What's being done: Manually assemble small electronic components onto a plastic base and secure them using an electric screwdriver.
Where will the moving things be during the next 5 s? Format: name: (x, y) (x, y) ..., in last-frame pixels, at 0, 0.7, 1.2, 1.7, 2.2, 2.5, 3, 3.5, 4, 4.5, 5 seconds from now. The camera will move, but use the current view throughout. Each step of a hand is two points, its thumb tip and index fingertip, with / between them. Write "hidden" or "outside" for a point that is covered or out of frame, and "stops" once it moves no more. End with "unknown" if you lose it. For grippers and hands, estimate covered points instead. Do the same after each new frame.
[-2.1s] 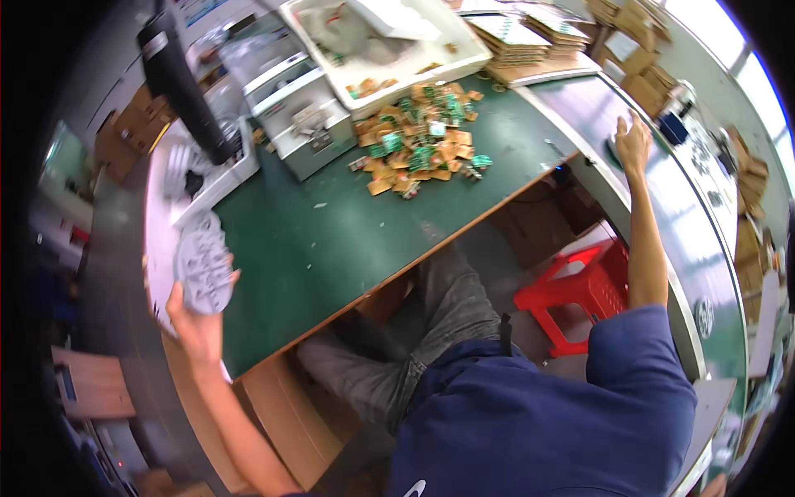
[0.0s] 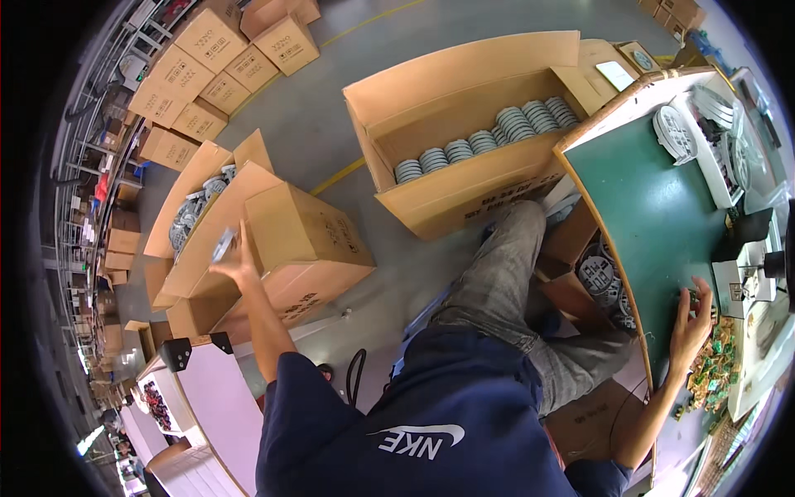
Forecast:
round gray plastic base: (673, 132) (660, 112) (682, 105) (661, 151) (658, 171) (487, 100) (238, 272) hidden hidden hidden hidden
round gray plastic base: hidden hidden hidden (653, 107) (653, 107) (653, 107) (653, 107) (658, 116) (656, 122) (636, 157) (654, 255)
small green circuit board: (691, 296) (674, 281) (666, 280) (668, 278) (667, 277) (674, 284) (672, 286) (665, 281) (660, 278) (662, 275) (699, 285)
left hand: (204, 260)/(218, 229) (657, 130)/(677, 88) (685, 71)/(693, 90) (646, 93)/(675, 135) (652, 122)/(675, 149) (431, 78)/(509, 75) (220, 244)/(235, 225) (641, 143)/(665, 95) (681, 135)/(675, 114) (623, 97)/(662, 139) (638, 295)/(669, 237)
right hand: (685, 292)/(691, 282) (664, 284)/(681, 262) (653, 283)/(671, 272) (657, 285)/(673, 267) (665, 285)/(678, 266) (664, 292)/(681, 272) (665, 291)/(679, 271) (655, 288)/(672, 268) (649, 286)/(668, 266) (654, 282)/(672, 262) (688, 291)/(701, 273)

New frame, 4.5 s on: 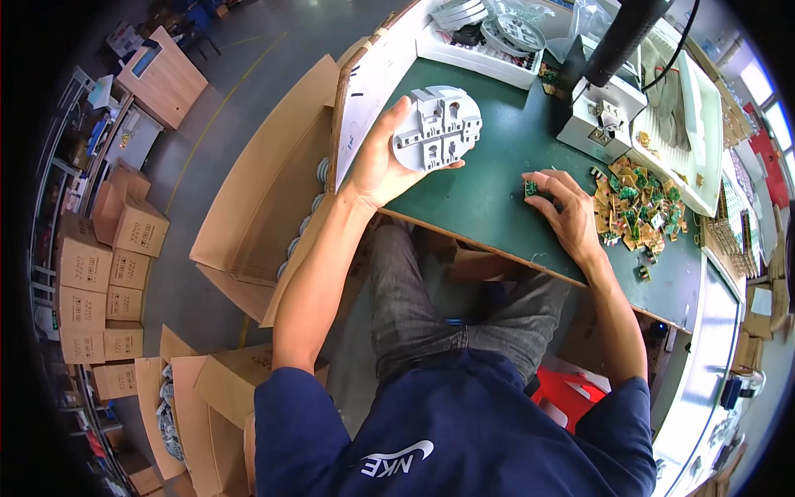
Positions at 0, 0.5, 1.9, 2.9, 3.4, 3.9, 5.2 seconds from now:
round gray plastic base: (436, 128) (512, 182) (519, 172) (515, 189) (515, 188) (519, 188) (526, 200)
black electric screwdriver: (624, 35) (624, 35) (624, 35) (624, 35) (624, 35) (624, 35) (603, 113)
small green circuit board: (530, 189) (568, 169) (550, 201) (529, 162) (513, 165) (529, 172) (529, 172)
left hand: (394, 94)/(451, 96) (524, 220)/(514, 159) (534, 204)/(536, 194) (520, 218)/(497, 151) (521, 224)/(499, 152) (525, 223)/(505, 158) (524, 238)/(514, 171)
right hand: (530, 199)/(530, 173) (560, 181)/(561, 159) (551, 213)/(537, 189) (530, 171)/(530, 152) (522, 173)/(521, 153) (586, 124)/(589, 107) (586, 68)/(587, 44)

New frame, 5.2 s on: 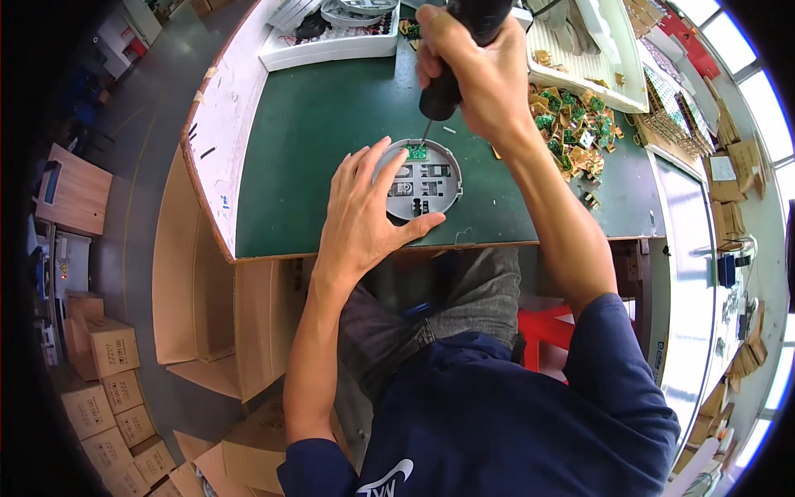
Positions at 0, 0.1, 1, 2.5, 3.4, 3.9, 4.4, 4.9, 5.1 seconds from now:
round gray plastic base: (422, 180) (422, 181) (417, 175) (537, 133) (695, 342) stops
round gray plastic base: (293, 11) (293, 11) hidden (333, 55) (363, 113) (353, 125) (325, 126) (345, 157) (343, 163)
round gray plastic base: hidden hidden hidden (338, 73) (370, 146) (331, 132) stops
round gray plastic base: hidden hidden hidden (342, 91) (371, 158) (346, 172) stops
black electric screwdriver: (462, 50) (454, 54) (428, 61) outside stops
small green circuit board: hidden hidden hidden hidden hidden hidden (512, 128) (482, 162) (481, 158)
left hand: (439, 219)/(401, 152) (442, 220)/(401, 153) (439, 217)/(400, 152) (315, 107)/(328, 68) (384, 138)/(330, 80) (377, 142)/(328, 94) (327, 131)/(350, 96) (272, 137)/(369, 112) (266, 149)/(366, 115)
right hand: (426, 4)/outside (415, 13)/outside (377, 46)/(389, 47) (546, 168)/(548, 147) (712, 247)/(719, 241) (504, 153)/(497, 130) (504, 135)/(499, 121) (479, 161)/(468, 140) (474, 165)/(461, 145)

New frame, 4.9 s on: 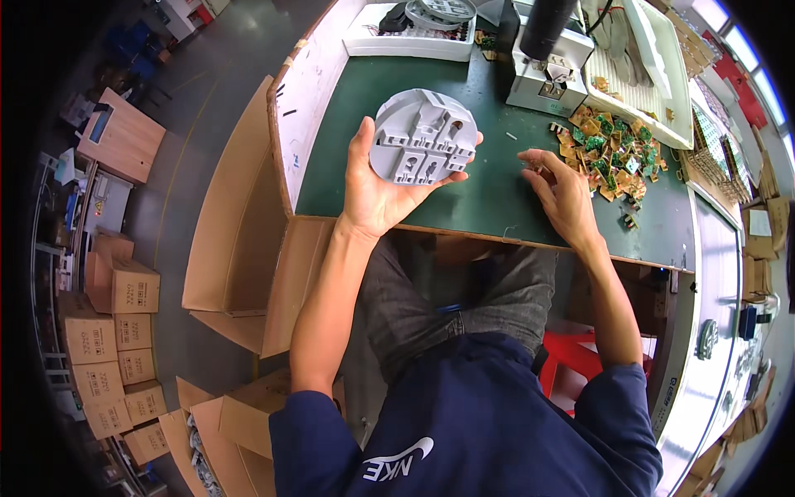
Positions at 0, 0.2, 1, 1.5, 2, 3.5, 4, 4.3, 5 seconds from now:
round gray plastic base: (424, 137) (422, 142) (506, 193) (504, 198) (504, 193) (507, 192) stops
black electric screwdriver: (547, 27) (547, 27) (547, 27) (547, 27) (547, 27) (565, 27) (576, 45) (569, 87) (551, 97)
small green circuit board: (537, 170) (536, 166) (555, 161) (541, 174) (517, 155) (509, 164) stops
left hand: (359, 108)/(445, 105) (353, 117)/(442, 107) (521, 217)/(508, 144) (521, 188)/(518, 164) (523, 226)/(480, 147) (519, 230)/(492, 163) stops
right hand: (534, 168)/(526, 148) (529, 171)/(519, 151) (550, 173)/(542, 148) (535, 191)/(531, 159) (522, 172)/(520, 144) outside outside (551, 24)/(546, 15) (525, 51)/(523, 48)

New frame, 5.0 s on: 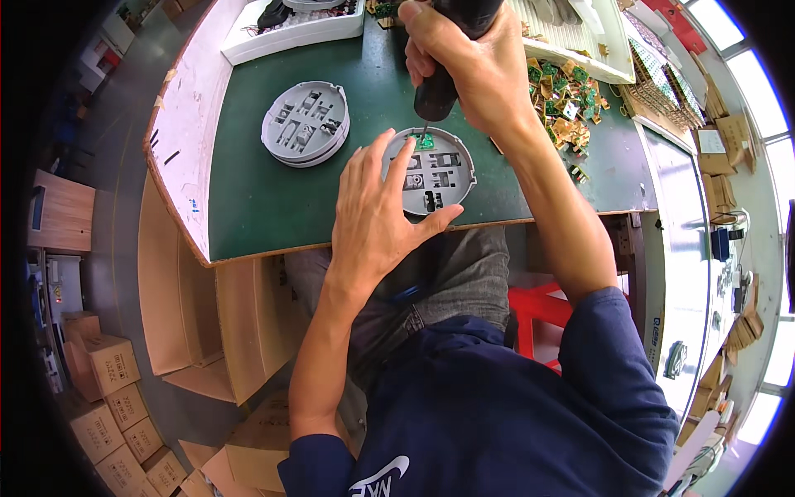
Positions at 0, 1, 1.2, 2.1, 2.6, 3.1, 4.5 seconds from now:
round gray plastic base: (431, 170) (718, 330) stops
round gray plastic base: (304, 121) (308, 111) (292, 92) (329, 98) (158, 327) (271, 496) hidden
round gray plastic base: (307, 162) (307, 162) (307, 162) (307, 162) (307, 162) (307, 162) (265, 142)
black electric screwdriver: (452, 52) outside stops
left hand: (458, 211)/(406, 142) (340, 130)/(285, 80) (322, 104)/(279, 64) (220, 108)/(337, 55) (142, 374)/(134, 305) outside/(252, 496) (199, 155)/(287, 91)
right hand: (408, 2)/outside (435, 48)/(442, 4) (430, 190)/(428, 125) (688, 203)/(695, 198) (527, 143)/(519, 123) (533, 131)/(530, 118) (524, 149)/(520, 121)

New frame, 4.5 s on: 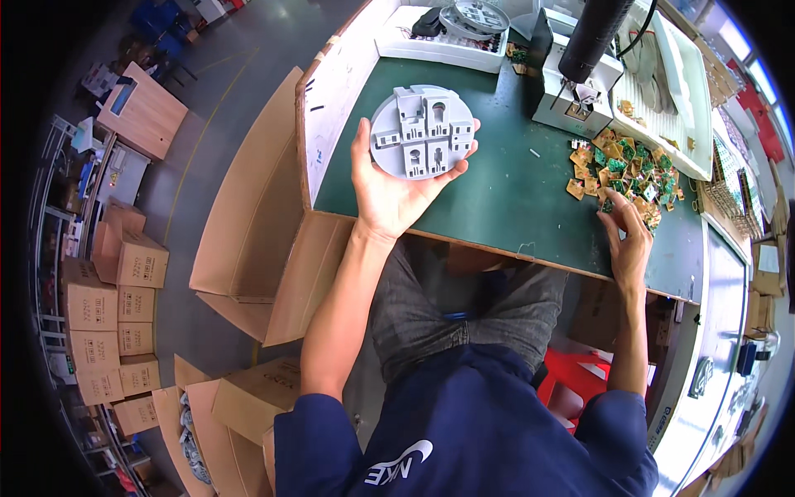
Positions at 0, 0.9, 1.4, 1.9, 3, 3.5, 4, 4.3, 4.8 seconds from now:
round gray plastic base: (422, 132) (269, 230) (240, 449) hidden hidden hidden hidden hidden hidden
round gray plastic base: (479, 16) (479, 16) (479, 16) (479, 16) (448, 143) (493, 178) (511, 193) (471, 139) (444, 157)
small green circuit board: (606, 206) (577, 205) (584, 202) (571, 217) (568, 204) (570, 209) (564, 208) stops
left hand: (352, 117)/(438, 99) (233, 251)/(275, 194) (223, 450)/(219, 431) (444, 48)/(425, 6) (444, 182)/(448, 105) (489, 211)/(443, 142) (492, 225)/(542, 168) (476, 136)/(499, 124) (400, 124)/(466, 119)
right hand: (604, 216)/(608, 190) (574, 220)/(578, 193) (588, 206)/(588, 183) (566, 229)/(575, 203) (564, 218)/(572, 193) (564, 221)/(573, 195) (559, 222)/(568, 196) stops

